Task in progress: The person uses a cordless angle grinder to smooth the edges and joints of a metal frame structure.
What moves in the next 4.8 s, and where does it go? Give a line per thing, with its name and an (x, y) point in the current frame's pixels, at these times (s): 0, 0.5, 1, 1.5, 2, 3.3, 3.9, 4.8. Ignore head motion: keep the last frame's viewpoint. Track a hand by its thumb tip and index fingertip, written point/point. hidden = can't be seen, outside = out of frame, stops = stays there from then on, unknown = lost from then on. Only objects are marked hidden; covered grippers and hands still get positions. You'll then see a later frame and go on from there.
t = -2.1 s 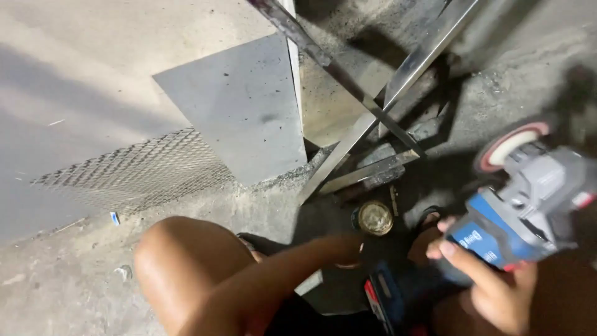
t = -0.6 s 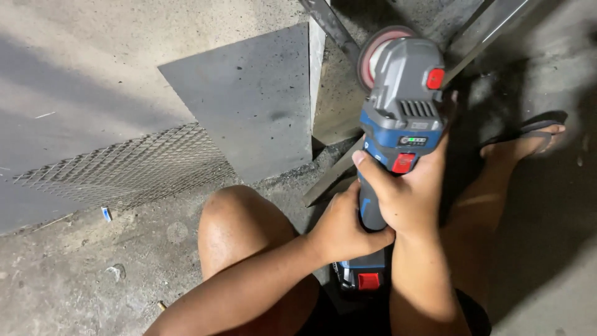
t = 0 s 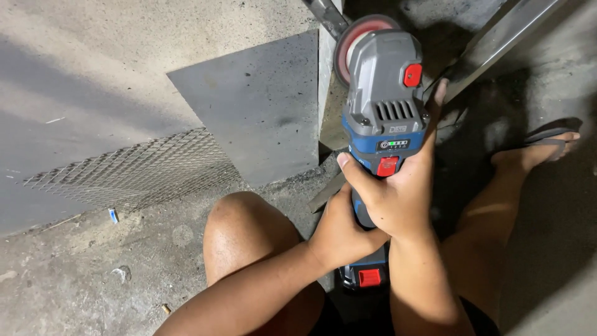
left hand: (389, 228)/(371, 190) (394, 228)/(378, 194) (388, 228)/(372, 193) (382, 217)/(369, 179) (383, 218)/(368, 181) (382, 219)/(363, 186) (377, 217)/(361, 181) (384, 227)/(368, 187)
right hand: (349, 160)/(437, 86) (357, 161)/(435, 95) (354, 159)/(412, 99) (340, 150)/(387, 92) (343, 152)/(387, 93) (345, 153)/(385, 104) (339, 152)/(381, 98) (346, 164)/(390, 111)

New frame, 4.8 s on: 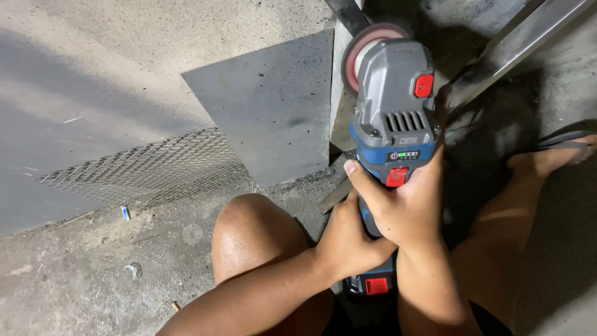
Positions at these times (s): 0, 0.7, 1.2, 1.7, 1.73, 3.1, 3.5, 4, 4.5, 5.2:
blue and grey cordless angle grinder: (391, 163) (393, 179) (398, 177) (425, 186) (424, 184) (408, 177) (407, 174) (398, 177) (397, 177) (388, 171)
left hand: (394, 233)/(378, 192) (399, 247)/(384, 210) (403, 246)/(386, 211) (403, 251)/(385, 216) (403, 250)/(386, 217) (399, 243)/(382, 212) (407, 237)/(380, 214) (398, 244)/(377, 207) (399, 246)/(382, 212) (393, 236)/(382, 200)
right hand: (356, 169)/(403, 115) (361, 183)/(415, 127) (369, 179)/(414, 134) (394, 189)/(437, 155) (392, 187)/(434, 154) (378, 182)/(418, 144) (365, 173)/(413, 142) (371, 180)/(410, 145) (370, 182)/(414, 140) (357, 175)/(422, 114)

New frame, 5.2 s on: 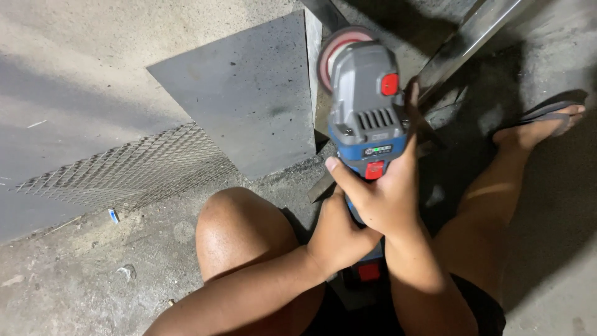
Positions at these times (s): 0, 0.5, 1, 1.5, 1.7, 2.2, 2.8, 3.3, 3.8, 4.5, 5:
blue and grey cordless angle grinder: (368, 158) (377, 163) (383, 157) (372, 148) (378, 152) (367, 145) (376, 153) (378, 161) (379, 157) (355, 127) (376, 140)
left hand: (379, 224)/(367, 187) (381, 233)/(360, 199) (382, 227)/(362, 194) (375, 216)/(357, 181) (377, 223)/(355, 193) (376, 213)/(356, 177) (381, 221)/(363, 183) (381, 233)/(360, 198) (380, 229)/(358, 192) (368, 203)/(344, 162) (380, 216)/(357, 183)
right hand: (336, 163)/(397, 95) (344, 170)/(382, 132) (349, 165)/(388, 122) (335, 153)/(378, 109) (343, 158)/(383, 117) (333, 153)/(376, 102) (341, 160)/(384, 111) (342, 167)/(407, 98) (343, 166)/(381, 124) (313, 134)/(364, 63) (333, 148)/(380, 91)

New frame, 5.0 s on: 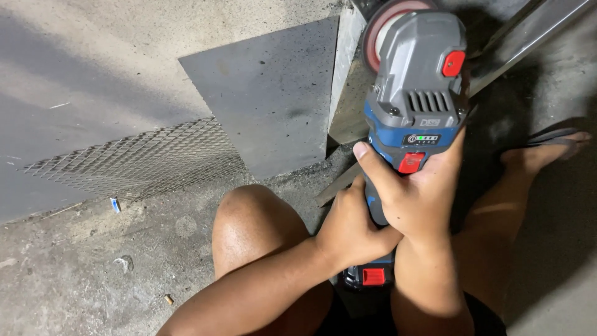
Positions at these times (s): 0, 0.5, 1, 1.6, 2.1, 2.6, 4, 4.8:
blue and grey cordless angle grinder: (405, 147) (388, 146) (407, 162) (435, 169) (419, 163) (416, 163) (408, 163) (418, 161)
left hand: (401, 223)/(377, 188) (391, 217)/(376, 183) (401, 231)/(379, 196) (406, 235)/(388, 211) (406, 228)/(386, 211) (406, 222)/(386, 206) (400, 224)/(382, 202) (398, 221)/(380, 205)
right hand: (366, 151)/(419, 100) (350, 151)/(409, 88) (373, 165)/(417, 125) (408, 179)/(406, 158) (388, 173)/(400, 152) (374, 166)/(392, 159) (368, 164)/(390, 151) (386, 162)/(394, 160)

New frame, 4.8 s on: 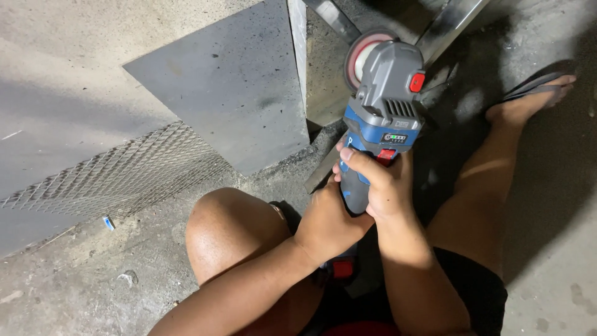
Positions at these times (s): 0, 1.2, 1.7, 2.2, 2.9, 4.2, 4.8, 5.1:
blue and grey cordless angle grinder: (379, 143) (358, 136) (342, 128) (322, 134) (338, 140) (340, 126) (353, 129) (357, 130)
left hand: (371, 209)/(352, 193) (360, 197)/(335, 183) (353, 191)/(331, 177) (348, 190)/(328, 180) (351, 199)/(326, 193) (351, 187)/(329, 178) (354, 197)/(331, 185) (355, 196)/(334, 187)
right hand: (342, 151)/(352, 146) (325, 152)/(334, 114) (290, 133)/(302, 131) (271, 146)/(283, 136) (304, 157)/(309, 116) (303, 141)/(306, 111) (317, 144)/(323, 114) (322, 146)/(328, 118)

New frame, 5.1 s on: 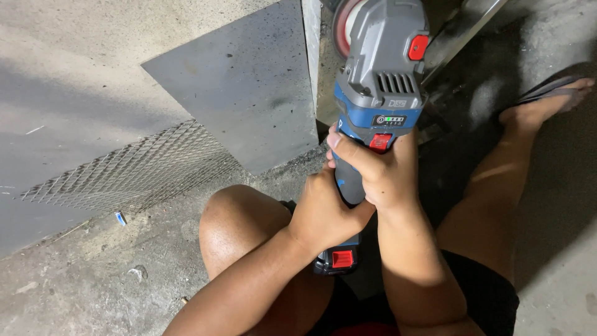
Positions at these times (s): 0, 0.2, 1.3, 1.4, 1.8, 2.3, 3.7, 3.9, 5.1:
blue and grey cordless angle grinder: (374, 128) (376, 131) (383, 135) (378, 134) (384, 138) (368, 135) (361, 127) (373, 130) (395, 137)
left hand: (369, 194)/(348, 184) (370, 196)/(348, 187) (380, 201)/(356, 188) (375, 197)/(351, 187) (380, 199)/(354, 191) (374, 201)/(345, 187) (360, 197)/(345, 181) (366, 199)/(346, 181) (386, 203)/(362, 188)
right hand: (339, 142)/(347, 114) (342, 144)/(353, 110) (350, 145)/(360, 118) (346, 146)/(353, 121) (351, 149)/(355, 129) (333, 149)/(337, 122) (320, 141)/(330, 97) (334, 142)/(341, 114) (350, 136)/(368, 128)

